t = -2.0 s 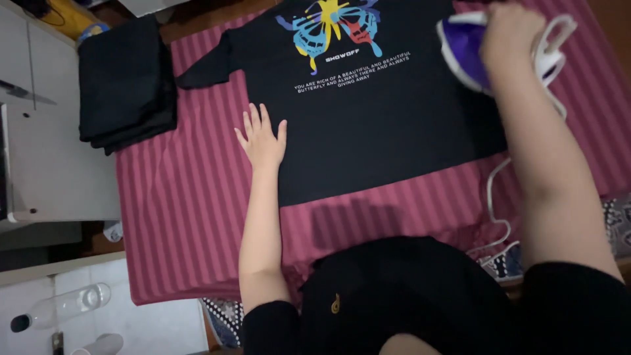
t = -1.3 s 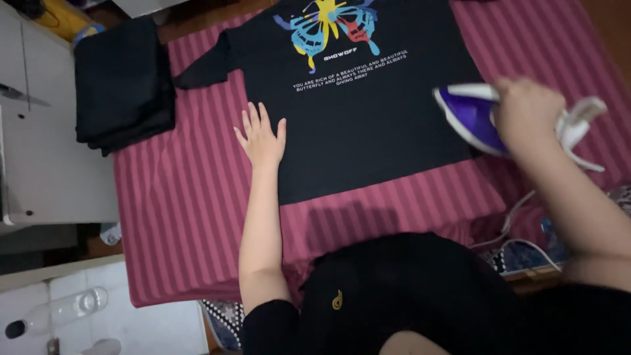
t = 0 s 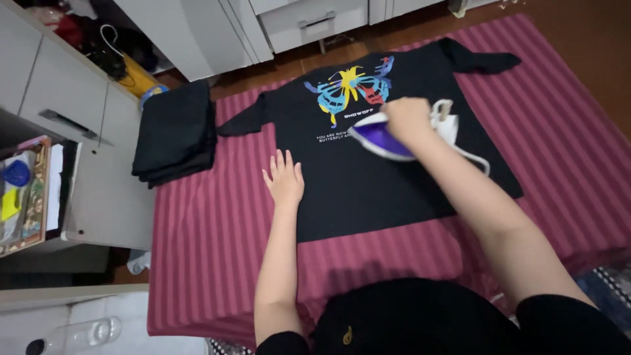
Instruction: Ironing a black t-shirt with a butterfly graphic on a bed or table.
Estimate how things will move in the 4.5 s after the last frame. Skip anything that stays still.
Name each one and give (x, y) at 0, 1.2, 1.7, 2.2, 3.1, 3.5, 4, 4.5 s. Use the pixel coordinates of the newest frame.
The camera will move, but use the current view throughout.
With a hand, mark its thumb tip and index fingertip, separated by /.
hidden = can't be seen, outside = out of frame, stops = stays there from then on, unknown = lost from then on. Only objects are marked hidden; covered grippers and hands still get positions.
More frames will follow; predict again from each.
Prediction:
purple and white iron: (404, 133) (351, 174) (321, 142) (328, 208) (432, 202) (336, 193) (318, 157) (368, 210)
left hand: (299, 165)/(286, 151) (290, 216)/(278, 212) (290, 242)/(282, 244) (253, 204)/(250, 215) (286, 238)/(280, 240) (246, 198)/(249, 205) (235, 195)/(240, 202) (286, 219)/(281, 229)
right hand: (392, 119)/(388, 119) (341, 161)/(339, 161) (311, 131)/(306, 131) (314, 199)/(313, 200) (423, 198)/(414, 185) (322, 182)/(321, 181) (307, 145)/(306, 147) (357, 198)/(353, 197)

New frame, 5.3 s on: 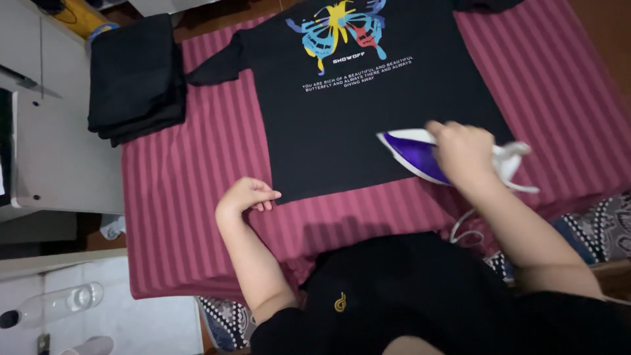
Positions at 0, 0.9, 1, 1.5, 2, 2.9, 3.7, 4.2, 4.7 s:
purple and white iron: (444, 156) (302, 97) (302, 113) (381, 158) (491, 155) (482, 54) (488, 85) (445, 54) (423, 61)
left hand: (276, 195)/(272, 198) (274, 194)/(270, 198) (265, 182)/(264, 191) (270, 178)/(266, 185) (277, 197)/(272, 201) stops
right hand: (440, 140)/(431, 133) (293, 84)/(288, 84) (290, 102)/(286, 103) (369, 143)/(364, 141) (501, 139)/(496, 136) (481, 29)/(475, 19) (494, 65)/(489, 63) (448, 39)/(438, 29) (418, 40)/(415, 35)

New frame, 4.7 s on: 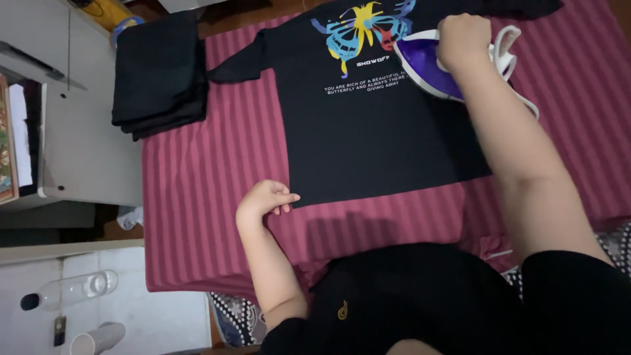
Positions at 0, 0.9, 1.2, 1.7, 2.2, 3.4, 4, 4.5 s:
purple and white iron: (452, 65) (414, 85) (391, 58) (325, 82) (339, 148) (517, 85) (511, 49) (532, 83)
right hand: (448, 43)/(445, 38) (408, 64)/(404, 65) (382, 42)/(378, 33) (317, 62)/(314, 63) (323, 133)/(326, 134) (527, 59)/(524, 60) (523, 16)/(524, 11) (544, 62)/(548, 52)

